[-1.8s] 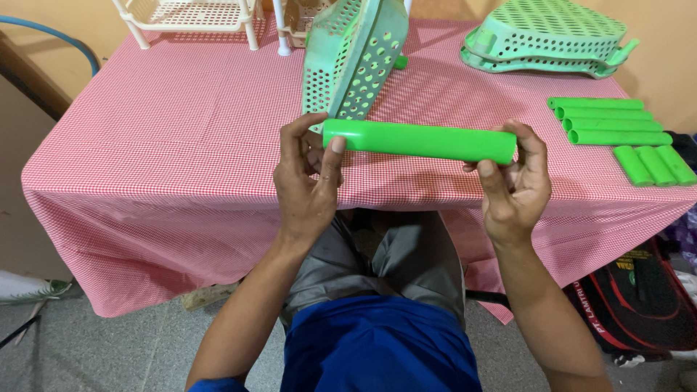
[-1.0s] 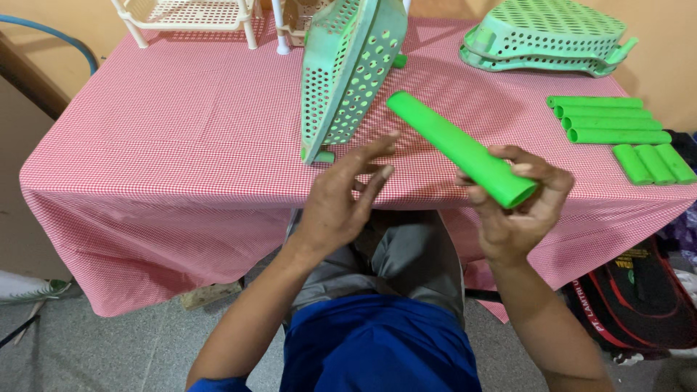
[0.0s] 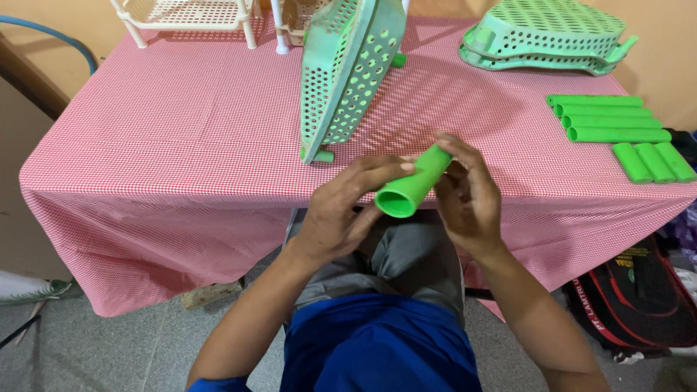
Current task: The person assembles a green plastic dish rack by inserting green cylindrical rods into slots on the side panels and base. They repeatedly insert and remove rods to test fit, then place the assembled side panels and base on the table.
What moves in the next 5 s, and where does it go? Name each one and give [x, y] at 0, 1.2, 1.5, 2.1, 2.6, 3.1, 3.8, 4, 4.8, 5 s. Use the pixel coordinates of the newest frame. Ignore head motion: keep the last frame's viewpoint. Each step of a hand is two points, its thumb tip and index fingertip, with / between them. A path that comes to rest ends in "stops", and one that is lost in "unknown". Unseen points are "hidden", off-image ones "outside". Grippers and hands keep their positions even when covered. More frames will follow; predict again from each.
long green plastic tube: [419, 179] [417, 132] [417, 138] [421, 140] [441, 140] [510, 171] [682, 102] [667, 87] [614, 62] [598, 76]
left hand: [392, 204]/[405, 167] [331, 140]/[326, 101] [334, 141]/[331, 109] [340, 144]/[336, 121] [365, 160]/[357, 138] [423, 171]/[423, 158] [615, 153]/[618, 95] [601, 125]/[615, 69] [582, 84]/[581, 70] [566, 93]/[566, 83]
right hand: [435, 180]/[443, 144] [500, 147]/[506, 124] [508, 151]/[504, 135] [514, 152]/[507, 130] [525, 143]/[524, 115] [515, 180]/[533, 151] [606, 148]/[621, 103] [628, 119]/[653, 85] [634, 79]/[646, 60] [624, 87]/[628, 77]

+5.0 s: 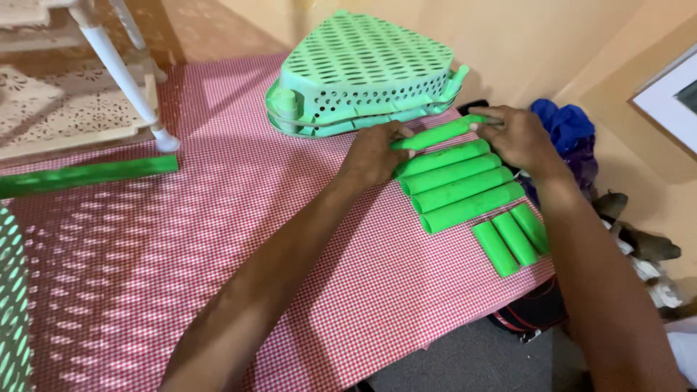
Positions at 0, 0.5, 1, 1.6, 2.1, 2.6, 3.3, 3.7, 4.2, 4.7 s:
long green plastic tube: [439, 134] [437, 143] [426, 146] stops
mint green triangular perforated basket: [13, 299] [13, 299] [13, 299] [13, 299] [13, 299] outside outside [24, 216] outside outside
long green plastic tube: [85, 175] [85, 175] [85, 175] [85, 175] hidden hidden [46, 43] [43, 5] outside outside
left hand: [412, 153]/[409, 136] [408, 154]/[417, 147] [408, 136]/[410, 130] [373, 193]/[363, 125] unknown
right hand: [472, 128]/[474, 111] [479, 132]/[474, 121] [476, 115]/[477, 101] [386, 200]/[392, 116] unknown

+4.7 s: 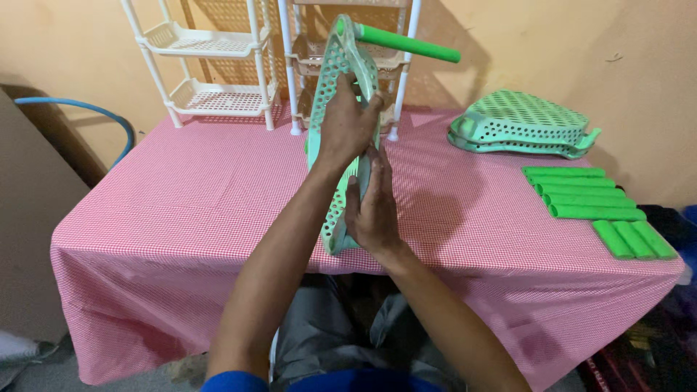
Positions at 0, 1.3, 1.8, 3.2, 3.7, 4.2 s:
mint green triangular perforated basket: [346, 142] [340, 109] [338, 127] [335, 154] [351, 176] [360, 184]
long green plastic tube: [407, 44] [424, 155] [414, 211] [489, 186] [485, 195] [466, 187]
left hand: [380, 95]/[355, 76] [357, 204]/[323, 148] [358, 210]/[342, 182] [418, 214]/[391, 191] [454, 196]/[450, 192] [475, 200]/[472, 180]
right hand: [350, 178]/[371, 145] [384, 172]/[385, 135] [382, 221]/[373, 193] [451, 196]/[468, 161] [448, 204]/[455, 167] [427, 202]/[426, 168]

